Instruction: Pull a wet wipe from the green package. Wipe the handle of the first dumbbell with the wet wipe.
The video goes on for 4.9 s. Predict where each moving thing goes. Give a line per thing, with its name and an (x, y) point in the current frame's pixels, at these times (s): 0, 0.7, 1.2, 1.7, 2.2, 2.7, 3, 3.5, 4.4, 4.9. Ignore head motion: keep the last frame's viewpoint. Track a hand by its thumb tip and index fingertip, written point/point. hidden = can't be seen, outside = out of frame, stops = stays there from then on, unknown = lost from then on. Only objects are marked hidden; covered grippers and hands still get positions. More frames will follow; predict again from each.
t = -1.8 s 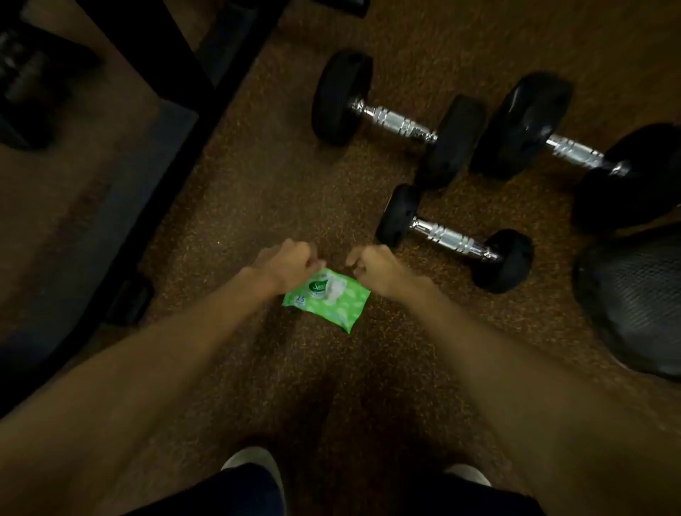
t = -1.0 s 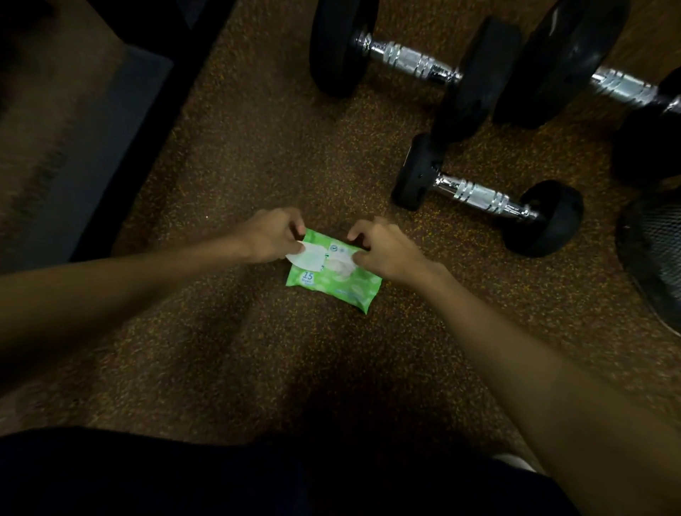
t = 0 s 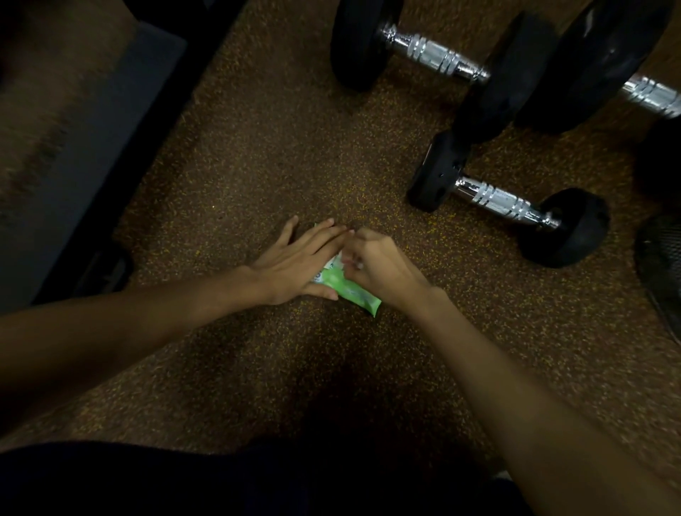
green wet wipe package: (340, 279) (342, 251) (337, 239) (341, 240) stops
white wet wipe: hidden (352, 237) (361, 220) (394, 185) (466, 103) (620, 28) (602, 68) (566, 123) (508, 184) (502, 187)
left hand: (340, 295)/(347, 231) (336, 269)/(345, 206) (326, 258)/(334, 196) (326, 260)/(339, 197) (454, 103)/(450, 95) (601, 5)/(562, 31) (601, 47)/(587, 54) (546, 133)/(530, 100) (444, 212)/(477, 130) (446, 211)/(479, 131)
right hand: (348, 264)/(347, 260) (359, 234)/(358, 232) (382, 210)/(381, 204) (400, 178)/(396, 158) (488, 65)/(470, 41) outside (606, 34)/(595, 40) (566, 114)/(569, 99) (511, 179)/(495, 180) (515, 206)/(495, 188)

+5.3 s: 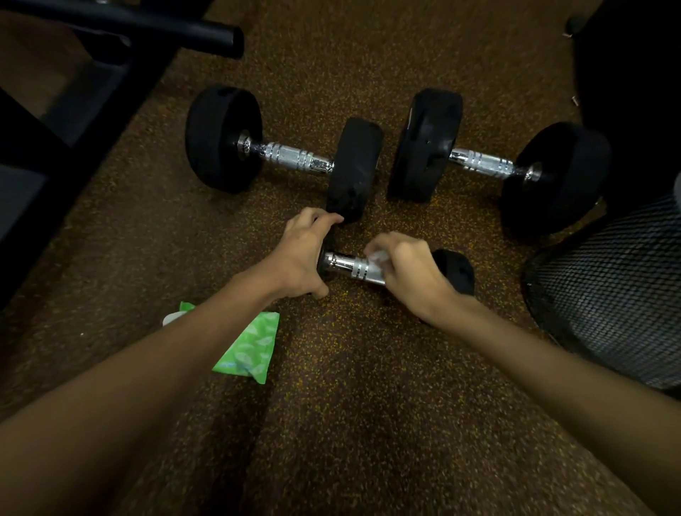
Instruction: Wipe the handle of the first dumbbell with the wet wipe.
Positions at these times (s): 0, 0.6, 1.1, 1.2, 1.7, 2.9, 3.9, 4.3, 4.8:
white wet wipe: (378, 259) (377, 259) (359, 245) (358, 247) (352, 247) (347, 249) (347, 251) (364, 253) (363, 260)
right hand: (386, 258)/(370, 248) (376, 262)/(362, 244) (347, 250)/(344, 252) (349, 250)/(342, 252) (338, 251)/(335, 252) (338, 252)/(339, 254) (343, 253)/(337, 254) (362, 256)/(354, 259) (366, 258)/(354, 258)

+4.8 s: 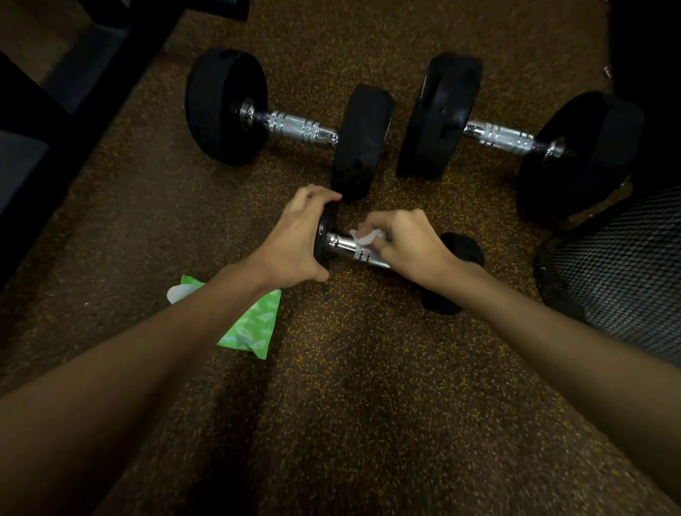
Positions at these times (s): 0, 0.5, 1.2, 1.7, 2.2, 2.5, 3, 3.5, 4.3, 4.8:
white wet wipe: (368, 237) (363, 237) (352, 242) (356, 222) (351, 224) (344, 230) (340, 236) (338, 235) (351, 255) (350, 245)
right hand: (371, 235)/(358, 234) (372, 236)/(354, 228) (355, 247)/(338, 223) (350, 217)/(353, 238) (352, 219)/(341, 222) (348, 228)/(337, 224) (343, 232)/(336, 226) (346, 238)/(341, 224) (369, 273)/(349, 250) (362, 254)/(348, 239)

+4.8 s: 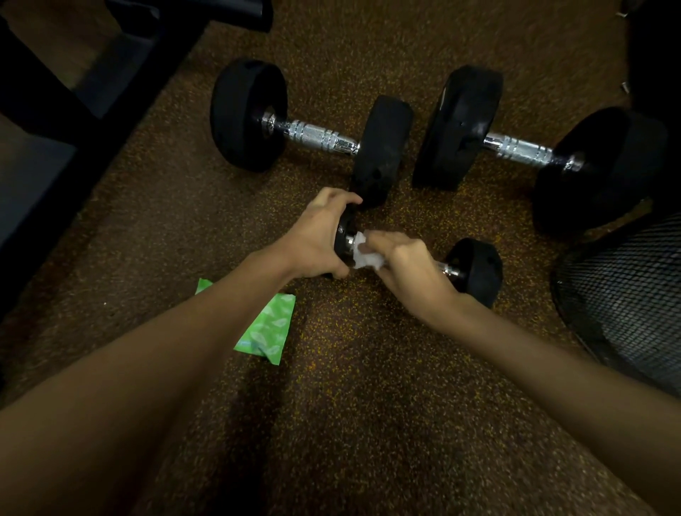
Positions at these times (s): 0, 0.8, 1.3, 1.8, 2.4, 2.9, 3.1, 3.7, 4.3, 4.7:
white wet wipe: (366, 253) (355, 248) (356, 237) (358, 230) (368, 268) (356, 251) (367, 238) (356, 262) (382, 266) (413, 219)
small black dumbbell with chrome handle: (402, 257) (400, 260) (401, 262) (402, 262) (399, 263) (399, 263) (396, 266) (399, 262) (400, 266) (416, 272)
left hand: (344, 276)/(358, 201) (342, 281)/(359, 204) (342, 284)/(358, 206) (341, 282)/(356, 206) (343, 281)/(359, 205) (341, 284)/(357, 208) (342, 283)/(357, 207) (342, 285)/(357, 208) (342, 244)/(354, 191) (425, 189)/(428, 204)
right hand: (378, 263)/(364, 247) (368, 258)/(353, 233) (362, 242)/(358, 233) (361, 234)/(359, 232) (387, 273)/(370, 259) (361, 263)/(354, 238) (372, 238)/(372, 250) (379, 273)/(357, 247) (398, 275)/(382, 249) (421, 224)/(415, 205)

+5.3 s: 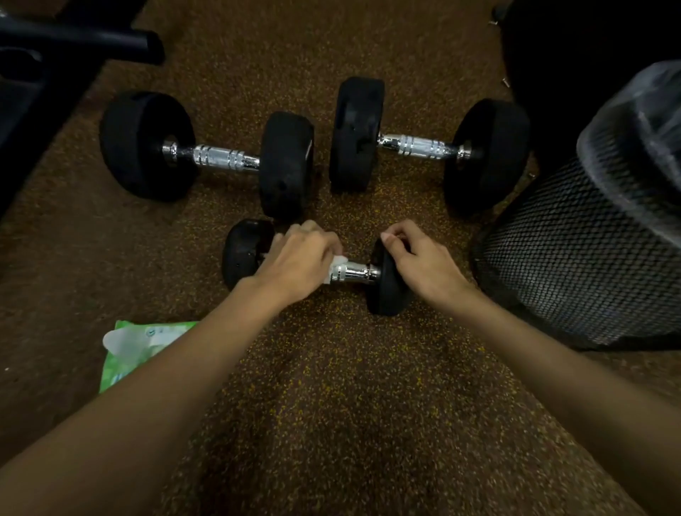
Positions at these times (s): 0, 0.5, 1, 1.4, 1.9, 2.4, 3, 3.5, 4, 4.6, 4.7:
white wet wipe: (336, 268) (347, 262) (349, 261) (348, 271) (353, 270) (360, 278) (354, 271) (368, 272) (371, 267) (364, 263) (362, 267)
left hand: (333, 246)/(340, 247) (349, 256)/(345, 265) (354, 253)/(351, 267) (351, 269)/(365, 263) (350, 272)/(362, 268) (330, 287)/(366, 265) (326, 280)/(359, 249) (338, 281)/(371, 255) (344, 285)/(372, 253) (370, 274)/(376, 252) (364, 282)/(375, 249)

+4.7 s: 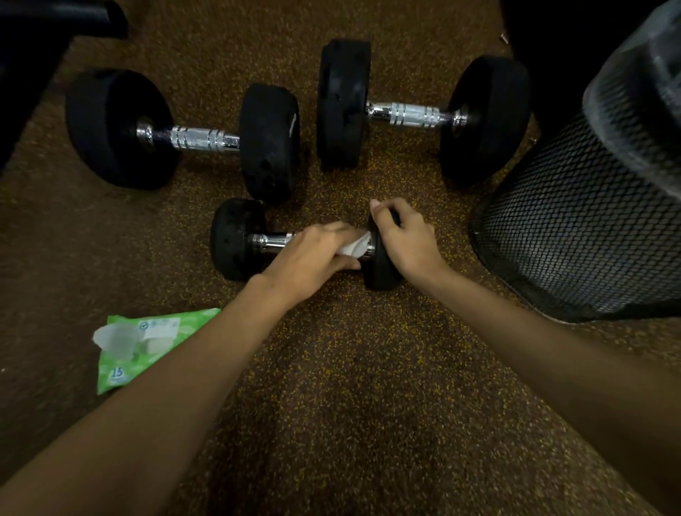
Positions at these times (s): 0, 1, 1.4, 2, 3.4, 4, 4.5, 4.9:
white wet wipe: (356, 247) (366, 248) (358, 253) (360, 243) (354, 233) (353, 253) (353, 259) (365, 242)
left hand: (359, 262)/(368, 228) (349, 263)/(361, 235) (350, 249)/(361, 228) (360, 227)/(363, 218) (366, 230)/(360, 234) (332, 286)/(355, 262) (335, 270)/(352, 240) (357, 230)/(356, 227)

